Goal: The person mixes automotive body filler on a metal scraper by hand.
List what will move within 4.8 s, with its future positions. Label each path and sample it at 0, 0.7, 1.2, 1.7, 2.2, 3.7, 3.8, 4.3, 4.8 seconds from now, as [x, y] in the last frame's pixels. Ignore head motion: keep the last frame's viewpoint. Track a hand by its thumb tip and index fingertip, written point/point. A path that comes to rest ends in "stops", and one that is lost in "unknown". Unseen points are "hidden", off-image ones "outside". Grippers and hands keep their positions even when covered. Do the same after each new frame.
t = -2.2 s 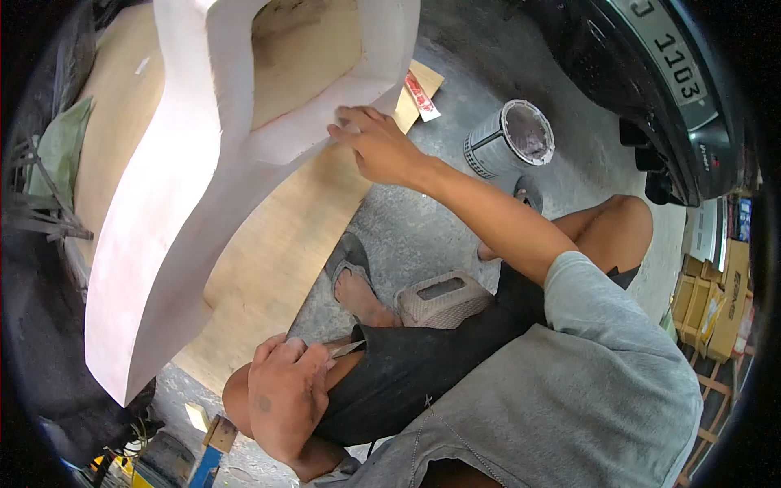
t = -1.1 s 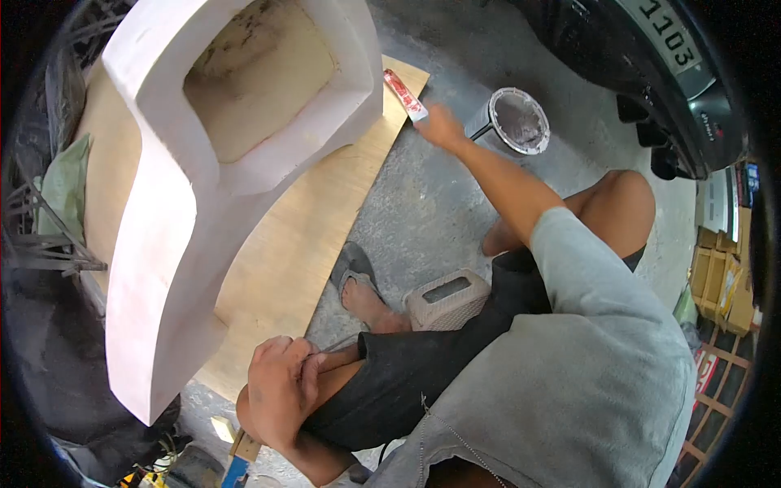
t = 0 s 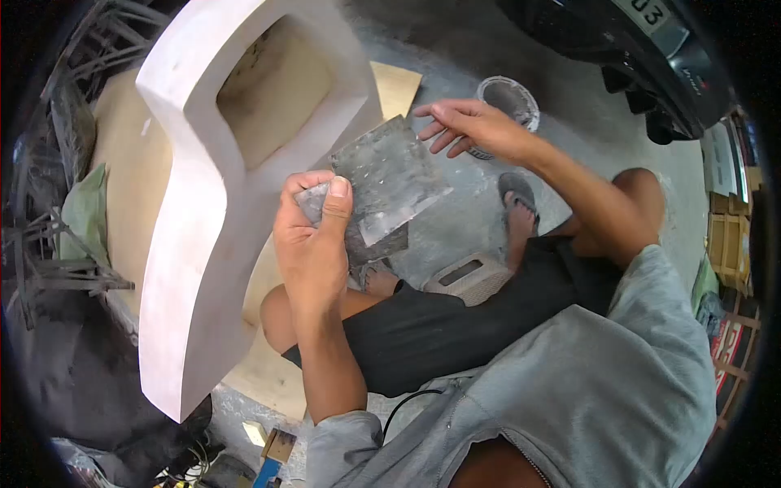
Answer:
red and white hardener tube: [380, 168] [358, 197] stops
light gray metal scraper: [388, 179] [434, 80] [445, 208] [487, 173] [491, 189] [499, 218] [501, 217] [517, 220] [510, 230]
dark stained metal scraper: [378, 244] [324, 205] [422, 228] [480, 189] [479, 191] [461, 194] [466, 191] [496, 190] [457, 208]
left hand: [341, 180]/[336, 182] [292, 195]/[283, 199] [388, 217]/[390, 195] [503, 190]/[446, 172] [474, 174]/[450, 180] [400, 170]/[452, 141] [417, 159]/[460, 137] [459, 154]/[496, 183] [406, 171]/[457, 211]
right hand: [429, 122]/[419, 123] [449, 92]/[435, 80] [469, 220]/[433, 191] [496, 205]/[460, 131] [502, 216]/[470, 150] [513, 235]/[491, 225] [514, 237]/[494, 223] [519, 241]/[508, 222] [520, 253]/[505, 249]

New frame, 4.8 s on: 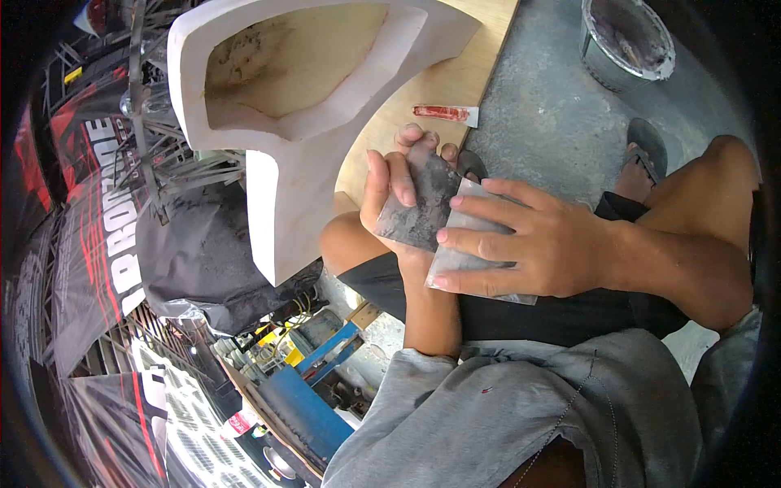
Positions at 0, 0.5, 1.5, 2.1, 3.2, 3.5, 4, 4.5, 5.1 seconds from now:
light gray metal scraper: [483, 244] [477, 273] [487, 281] [469, 247] [479, 259] [484, 263] [490, 262] [482, 253] [469, 242]
dark stained metal scraper: [419, 201] [418, 255] [439, 262] [406, 229] [420, 256] [431, 259] [434, 251] [424, 244] [412, 246]
left hand: [360, 159]/[407, 209] [373, 193]/[433, 261] [404, 223]/[462, 258] [315, 218]/[368, 140] [382, 230]/[455, 158] [417, 229]/[471, 178] [429, 244]/[448, 210] [360, 201]/[416, 136] [334, 203]/[459, 180]
right hand: [489, 275]/[442, 271] [480, 310]/[442, 312] [485, 315]/[446, 308] [477, 289]/[439, 296] [487, 295]/[461, 297] [488, 300]/[460, 305] [489, 303]/[460, 312] [487, 294]/[454, 300] [482, 273]/[454, 275]

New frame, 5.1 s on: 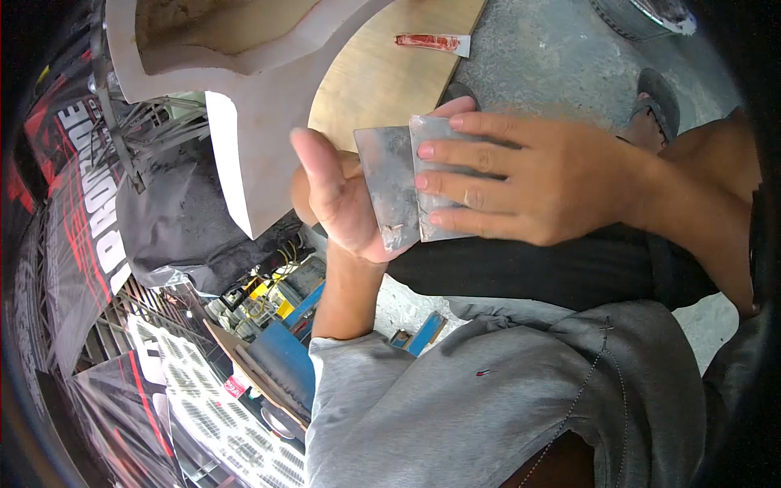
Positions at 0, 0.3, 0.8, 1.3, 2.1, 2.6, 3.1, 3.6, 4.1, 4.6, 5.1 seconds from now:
light gray metal scraper: [466, 178] [482, 187] [492, 233] [496, 226] [495, 219] [493, 222] [498, 234] [492, 212] [500, 219] [498, 223] [494, 196]
dark stained metal scraper: [390, 183] [420, 195] [428, 165] [401, 191] [400, 186] [408, 193] [399, 201] [417, 220] [430, 224] [442, 221] [410, 199]
left hand: [284, 134]/[452, 97] [385, 113]/[480, 110] [475, 171]/[493, 129] [289, 147]/[443, 114] [301, 159]/[389, 91] [354, 126]/[455, 87] [319, 186]/[421, 98] [370, 136]/[467, 108] [401, 143]/[500, 123] [423, 135]/[527, 152] [359, 107]/[495, 91]
right hand: [483, 219]/[447, 221] [498, 248]/[460, 248] [501, 272]/[466, 278] [502, 293]/[477, 294] [500, 296]/[468, 296] [499, 284]/[475, 291] [499, 296]/[476, 306] [504, 266]/[477, 270] [503, 276]/[476, 281] [508, 286]/[473, 287] [506, 273]/[456, 282]

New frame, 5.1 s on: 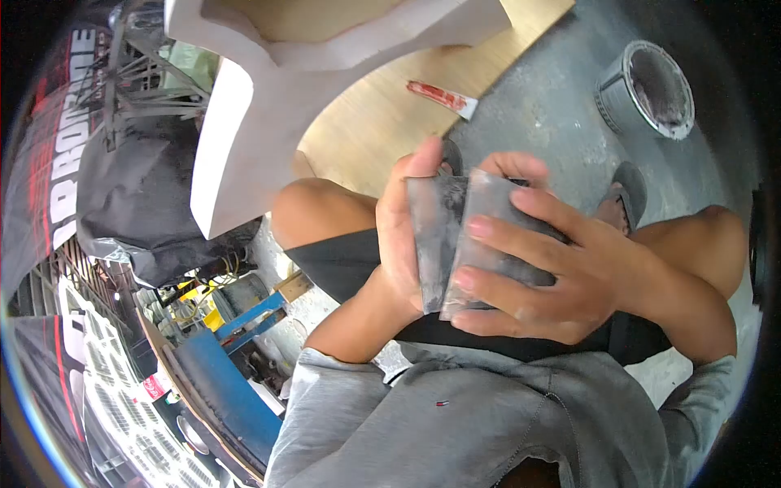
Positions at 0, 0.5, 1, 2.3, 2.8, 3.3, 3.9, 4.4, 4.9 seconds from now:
light gray metal scraper: [500, 250] [498, 220] [492, 214] [516, 198] [480, 259] [475, 270] [456, 256] [413, 263] [418, 270]
dark stained metal scraper: [434, 238] [417, 186] [410, 204] [473, 246] [410, 259] [419, 259] [464, 274] [385, 261] [322, 251]
left hand: [413, 140]/[531, 165] [354, 97]/[510, 105] [328, 113]/[482, 132] [417, 157]/[516, 172] [368, 156]/[500, 167] [445, 184]/[523, 166] [395, 180]/[483, 152] [396, 212]/[432, 207] [256, 235]/[285, 234]
right hand: [495, 318]/[458, 320] [502, 279]/[471, 270] [505, 274]/[469, 262] [529, 251]/[496, 244] [488, 296]/[453, 292] [474, 310]/[439, 313] [481, 295]/[443, 300] [398, 262]/[413, 229] [391, 261]/[414, 223]

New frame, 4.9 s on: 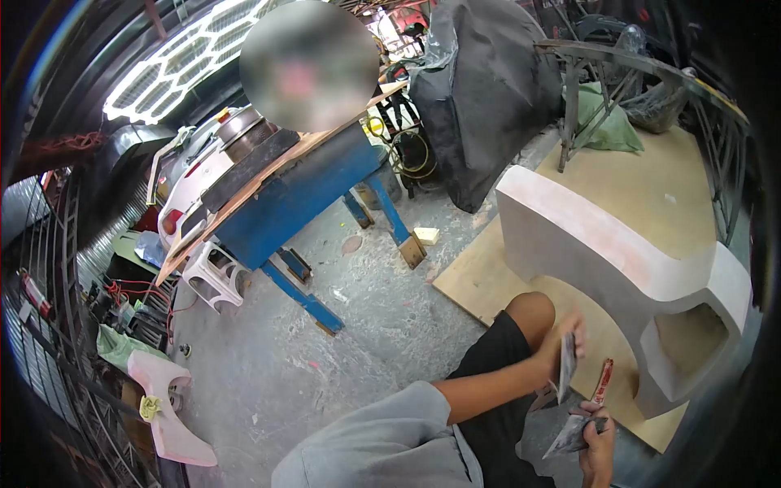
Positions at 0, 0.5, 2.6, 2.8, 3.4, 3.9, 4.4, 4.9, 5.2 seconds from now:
light gray metal scraper: [571, 434] [558, 437] [588, 472] [569, 478] [603, 482] [607, 442] [606, 464] [606, 461] [590, 459]
dark stained metal scraper: [566, 366] [565, 407] [622, 444] [606, 453] [616, 398] [604, 416] [616, 444] [613, 403] [577, 380]
left hand: [573, 307]/[576, 335] [582, 376]/[576, 393] [509, 275]/[519, 265] [603, 442]/[607, 436] [612, 390]/[610, 393] [588, 410]/[586, 413] [596, 440]/[592, 443] [605, 394]/[599, 400] [571, 368]/[569, 365]
right hand: [587, 425]/[592, 424] [558, 427]/[558, 407] [617, 458]/[616, 459] [596, 470]/[594, 480] [615, 481]/[615, 486] [619, 446]/[616, 446] [613, 470]/[610, 469] [610, 468]/[608, 470] [585, 458]/[594, 455]

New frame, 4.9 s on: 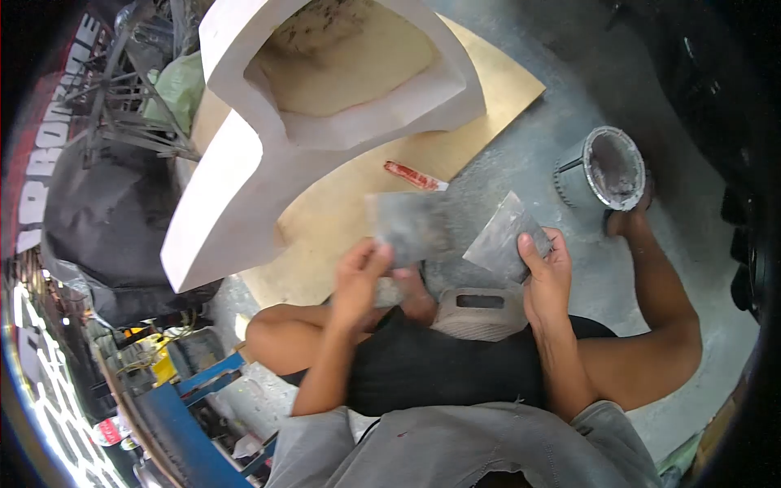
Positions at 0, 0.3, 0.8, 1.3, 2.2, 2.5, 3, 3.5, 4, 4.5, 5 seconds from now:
light gray metal scraper: [506, 238] [501, 238] [406, 103] [414, 103] [419, 85] [422, 82] [481, 202] [484, 297] [550, 261] [559, 263] [528, 274]
dark stained metal scraper: [411, 226] [360, 280] [354, 293] [357, 300] [364, 302] [364, 303] [364, 300] [410, 275] [518, 263] [531, 260] [495, 272]
left hand: [387, 248]/[397, 251] [340, 290]/[337, 289] [334, 306]/[329, 305] [336, 313]/[332, 311] [342, 310]/[340, 309] [346, 311]/[343, 309] [347, 309]/[341, 308] [385, 269]/[373, 279] [461, 133]/[434, 116] [412, 171]/[389, 117] [427, 169]/[400, 132]
right hand: [522, 237]/[527, 230] [497, 245]/[498, 231] [426, 128]/[399, 105] [433, 124]/[407, 105] [422, 108]/[402, 95] [418, 106]/[402, 93] [492, 219]/[471, 199] [491, 294]/[482, 289] [555, 264]/[543, 262] [571, 261]/[562, 258] [542, 273]/[532, 270]

